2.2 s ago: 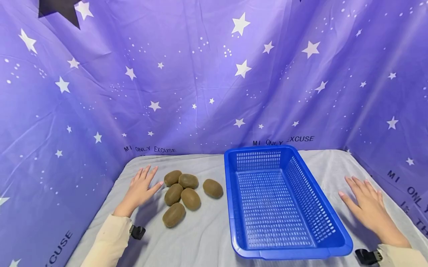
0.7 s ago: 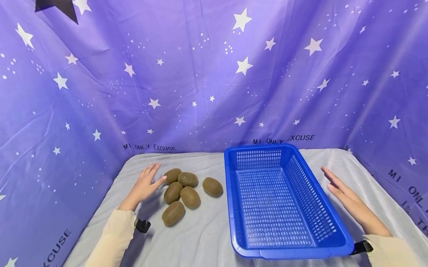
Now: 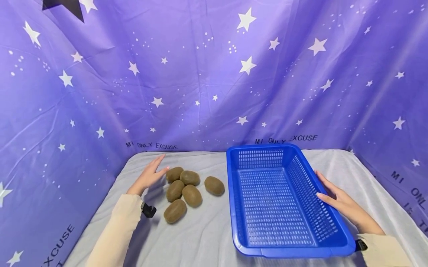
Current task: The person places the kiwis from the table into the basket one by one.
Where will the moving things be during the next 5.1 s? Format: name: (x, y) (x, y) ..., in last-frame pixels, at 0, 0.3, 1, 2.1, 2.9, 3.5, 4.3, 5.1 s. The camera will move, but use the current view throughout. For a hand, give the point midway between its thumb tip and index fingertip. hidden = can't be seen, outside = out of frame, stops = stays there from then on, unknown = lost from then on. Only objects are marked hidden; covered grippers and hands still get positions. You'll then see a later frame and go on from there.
brown kiwi: (175, 174) (175, 174) (175, 174) (173, 174) (170, 167) (184, 165) (207, 169) (227, 171)
left hand: (169, 161) (168, 160) (178, 167) (177, 171) (175, 163) (188, 162) (211, 166) (230, 169)

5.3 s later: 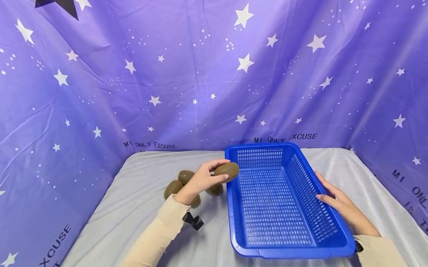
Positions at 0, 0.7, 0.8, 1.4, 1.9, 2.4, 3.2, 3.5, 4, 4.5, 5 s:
brown kiwi: (227, 172) (240, 176) (240, 177) (243, 190) (261, 179) stops
left hand: (232, 169) (245, 175) (246, 176) (249, 181) (241, 179) (223, 179) (197, 189) (192, 192) (187, 197) (184, 199) (185, 205)

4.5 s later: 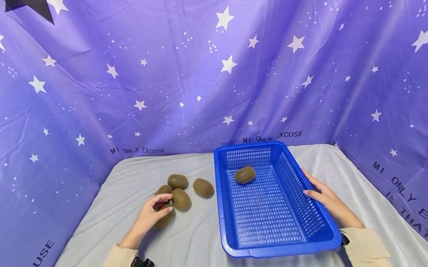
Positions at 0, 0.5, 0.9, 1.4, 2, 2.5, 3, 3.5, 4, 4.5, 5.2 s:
brown kiwi: (164, 217) (165, 216) (165, 216) (165, 215) (175, 207) (183, 199) (195, 191) (208, 182) (223, 179) (233, 180) (236, 183)
left hand: (174, 203) (175, 209) (176, 213) (175, 211) (185, 204) (193, 196) (205, 188) (220, 179) (235, 177) (245, 178) (248, 181)

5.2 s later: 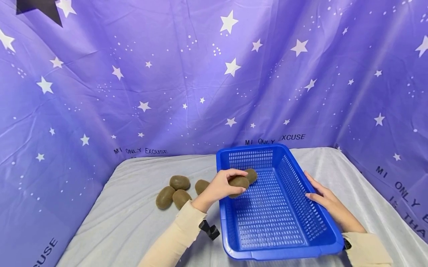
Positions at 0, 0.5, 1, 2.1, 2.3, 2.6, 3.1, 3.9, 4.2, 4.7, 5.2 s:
brown kiwi: (238, 185) (278, 208) stops
left hand: (250, 183) (249, 184) (245, 184) (213, 183) (206, 182) (195, 185) (184, 189) (172, 190) (169, 189) (169, 192) (171, 194)

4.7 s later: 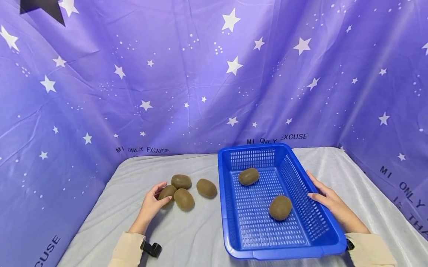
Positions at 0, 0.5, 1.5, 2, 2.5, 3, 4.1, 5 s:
brown kiwi: (167, 196) (167, 194) (166, 189) (171, 187) (178, 186) (189, 188) (207, 185) (219, 183)
left hand: (170, 191) (172, 193) (171, 188) (176, 186) (185, 184) (196, 187) (213, 183) (227, 181)

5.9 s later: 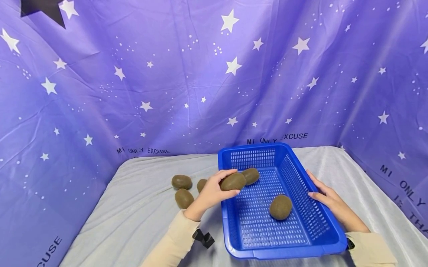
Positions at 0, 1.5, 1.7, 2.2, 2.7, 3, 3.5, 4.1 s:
brown kiwi: (233, 183) (237, 184) (237, 185) (251, 202) stops
left hand: (242, 181) (245, 184) (245, 184) (241, 183) (227, 184) (217, 182) (202, 184) (191, 189)

